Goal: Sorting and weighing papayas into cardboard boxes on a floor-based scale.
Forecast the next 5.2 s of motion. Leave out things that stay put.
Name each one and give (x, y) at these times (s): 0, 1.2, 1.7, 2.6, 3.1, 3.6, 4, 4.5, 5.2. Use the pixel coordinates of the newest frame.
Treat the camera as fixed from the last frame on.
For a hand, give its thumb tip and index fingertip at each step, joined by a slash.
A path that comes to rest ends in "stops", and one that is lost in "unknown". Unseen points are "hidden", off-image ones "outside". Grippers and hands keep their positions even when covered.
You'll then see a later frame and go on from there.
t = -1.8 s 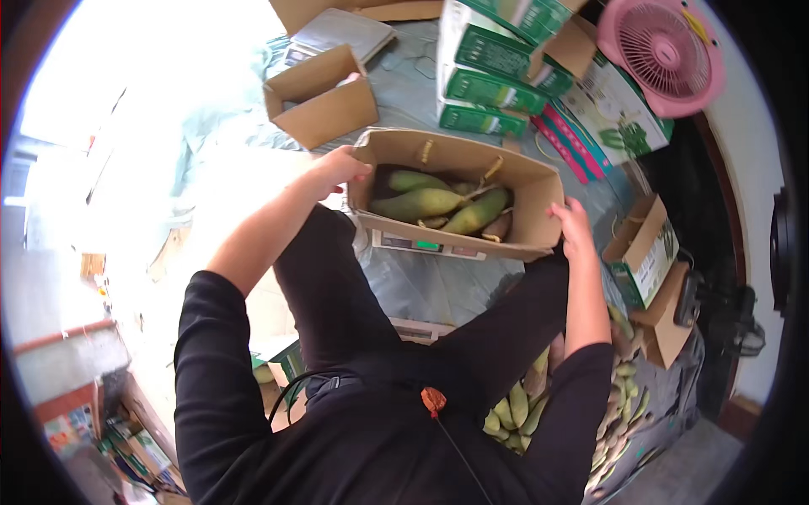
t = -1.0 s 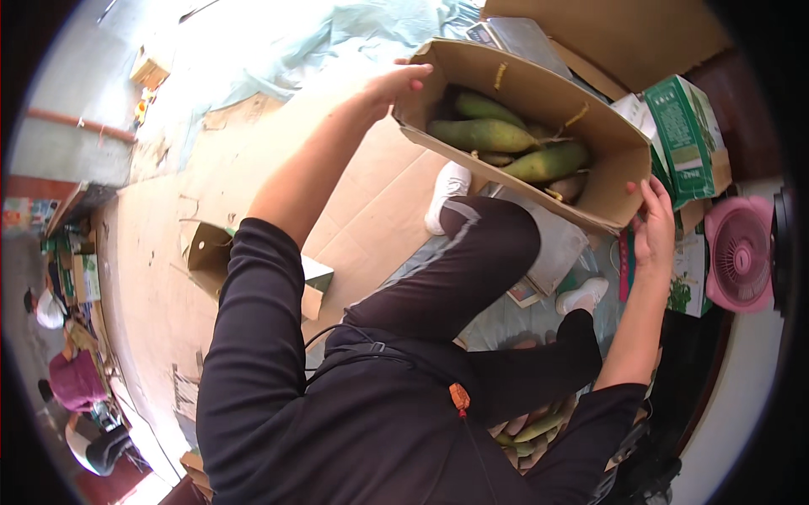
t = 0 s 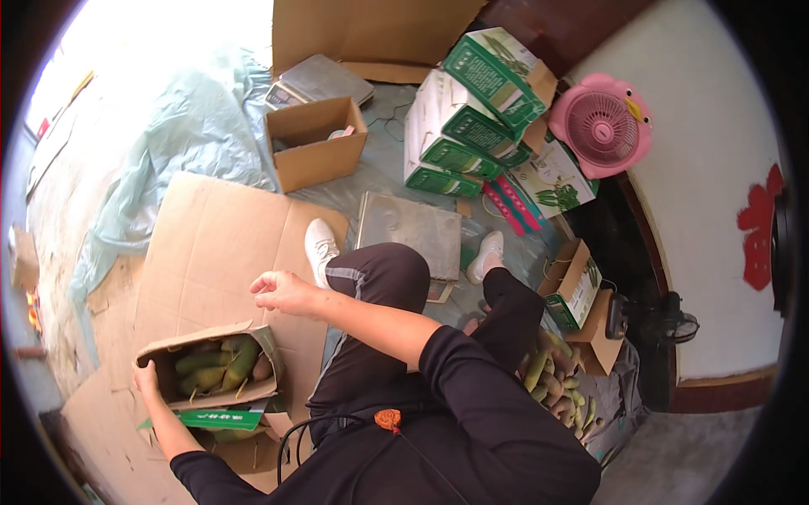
cardboard box filled with produce: (210, 369) (245, 367) stops
green and white carton with yellow handles: (499, 78) (499, 78) (512, 76) (514, 81) (518, 163) (522, 193) (453, 218) stops
left hand: (148, 360)/(132, 358) (480, 120)/(486, 96) (530, 113)/(526, 103) (514, 78)/(511, 52) (471, 237)/(492, 203) (443, 334)/(460, 314) (432, 324)/(448, 307) (433, 274)/(453, 243) (415, 247)/(419, 230)
right hand: (259, 301)/(254, 293) (490, 275)/(491, 265) (501, 259)/(496, 260) (494, 262)/(490, 261) (559, 196)/(538, 186) (516, 240)/(513, 229) (457, 256)/(451, 256) (552, 301)/(555, 294) (435, 411)/(431, 412)

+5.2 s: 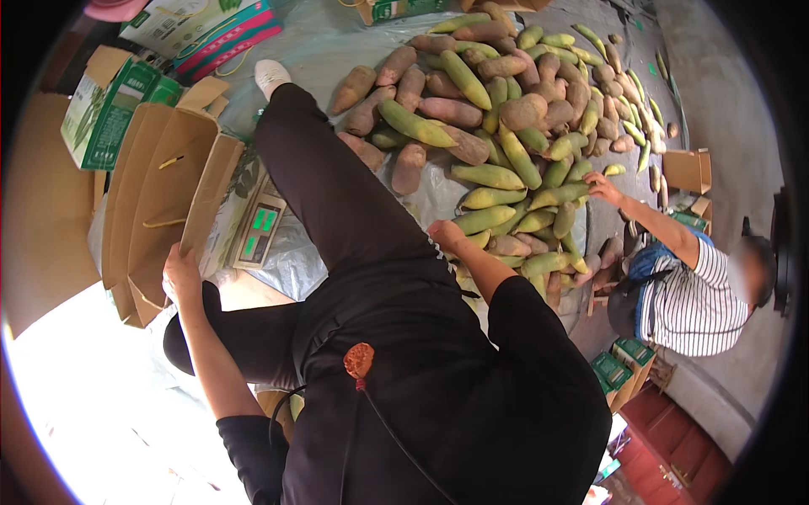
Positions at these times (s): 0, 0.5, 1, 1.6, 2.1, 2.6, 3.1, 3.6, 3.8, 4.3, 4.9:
long green papaya: (415, 124) (415, 124) (410, 123) (415, 115) (347, 28) (167, 186) hidden hidden hidden hidden hidden
left hand: (193, 252)/(181, 241) (190, 254)/(183, 249) (195, 260)/(188, 255) (196, 259)/(191, 255) (203, 252)/(198, 255) (207, 254)/(201, 256) (201, 256)/(194, 257) (193, 259)/(186, 254) (192, 256)/(175, 236) (310, 351)/(308, 332) (277, 322)/(275, 320)
right hand: (430, 230)/(431, 233) (438, 207)/(436, 205) (443, 139)/(445, 145) (444, 119)/(454, 121) (387, 14)/outside (157, 174)/(149, 158) (178, 165)/(176, 149) (469, 194)/(471, 195) (464, 244)/(468, 237) (457, 257)/(457, 248) (469, 262)/(469, 249)

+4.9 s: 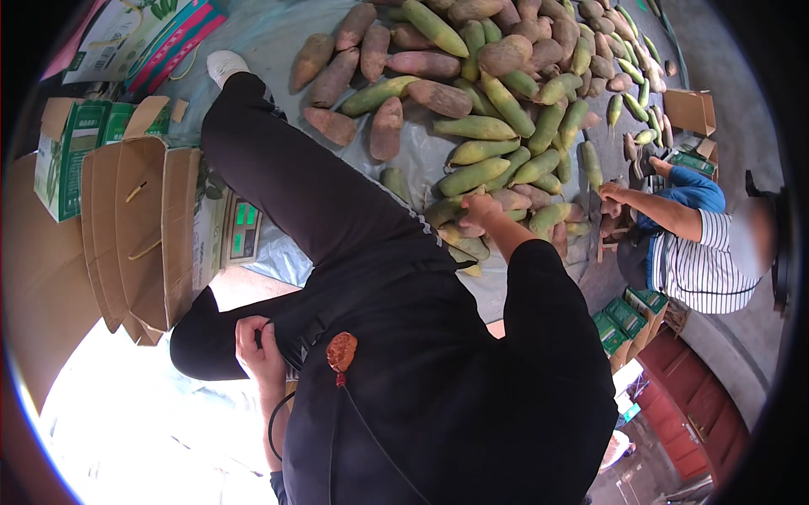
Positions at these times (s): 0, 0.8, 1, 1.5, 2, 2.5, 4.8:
small reddish-brown tuber: hidden (476, 201) (464, 138) (198, 80) (200, 170) stops
thick reddish-brown tuber: (439, 97) (439, 97) (439, 97) (439, 97) (439, 97) (439, 97) (121, 135)
left hand: (268, 326)/(265, 325) (201, 296)/(175, 283) (191, 279)/(158, 265) (189, 275)/(180, 267) (188, 275)/(177, 267) (186, 280)/(167, 271) (197, 276)/(184, 266)
right hand: (466, 223)/(465, 209) (466, 214)/(468, 189) (451, 158)/(455, 128) (142, 155)/(123, 106) (141, 184)/(121, 156) (434, 92)/(439, 84) (141, 152)/(110, 123)

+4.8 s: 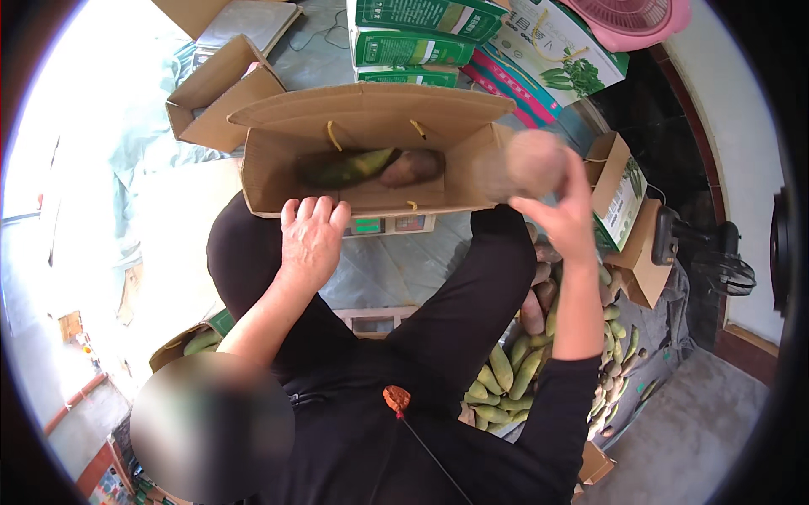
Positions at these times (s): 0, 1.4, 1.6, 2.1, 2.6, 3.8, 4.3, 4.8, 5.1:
slender green papaya: (511, 366) (511, 366) (511, 366) (511, 366) (516, 362) (511, 356) (519, 353) (515, 348) (512, 348)
left hand: (334, 228)/(342, 209) (321, 211)/(326, 184) (345, 217)/(351, 192) (313, 205)/(317, 177) (314, 205)/(319, 176) (312, 200)/(312, 171) (319, 199)/(320, 172) (321, 201)/(324, 174) (326, 200)/(329, 173)
right hand: (522, 202)/(548, 148) (482, 359)/(488, 357) (477, 398)/(484, 395) (506, 383)/(503, 384) (508, 389)/(503, 388) (507, 371)/(507, 377) (513, 352)/(520, 362) (509, 347)/(522, 356) (509, 346)/(521, 355)

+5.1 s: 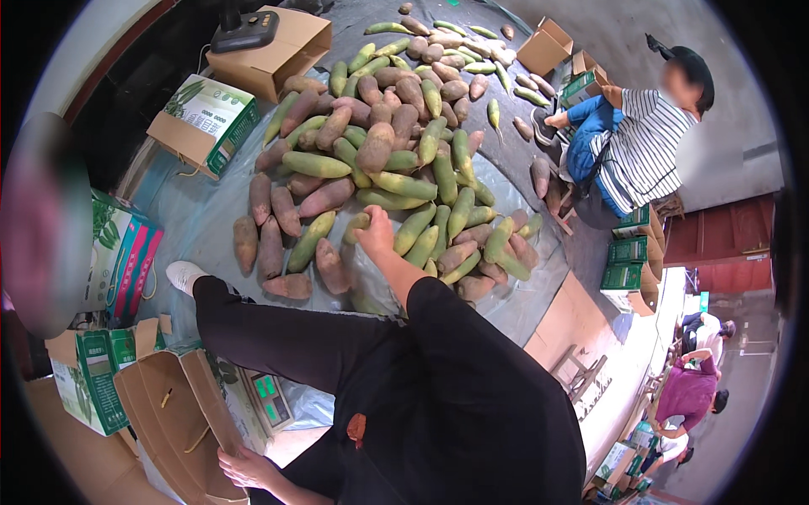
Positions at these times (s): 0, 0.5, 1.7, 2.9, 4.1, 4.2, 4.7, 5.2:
slender green papaya: (358, 227) (314, 212) (214, 406) stops
yellow-green papaya: (413, 229) (413, 229) (413, 229) (413, 229) (413, 229) (413, 229) (414, 222) (383, 202)
right hand: (356, 231)/(367, 212) (331, 202)/(334, 178) (214, 293)/(205, 274) (398, 272)/(395, 268) (395, 267)/(395, 264) (393, 266)/(394, 264) (382, 245)/(382, 244) (382, 194)/(377, 190)

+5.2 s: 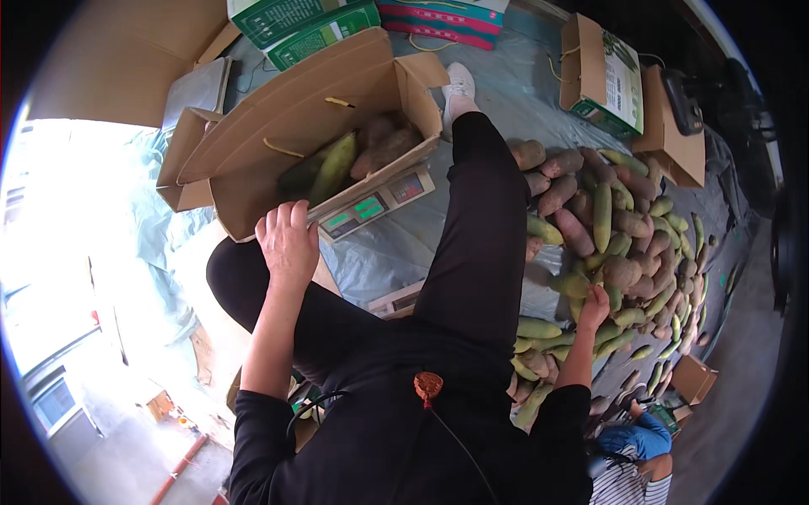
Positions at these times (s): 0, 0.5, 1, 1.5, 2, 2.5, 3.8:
yellow-green papaya: (573, 285) (584, 172) (307, 156) (330, 187) stops
left hand: (311, 224)/(303, 202) (315, 225)/(306, 201) (314, 226)/(305, 199) (308, 222)/(299, 198) (303, 218)/(294, 196) (293, 217)/(282, 195) (284, 209)/(272, 188)
right hand: (588, 289)/(591, 284) (629, 184)/(631, 182) (316, 120)/(314, 109) (548, 199)/(548, 193) (523, 302)/(523, 302) (512, 317)/(509, 317) (547, 343)/(548, 345)

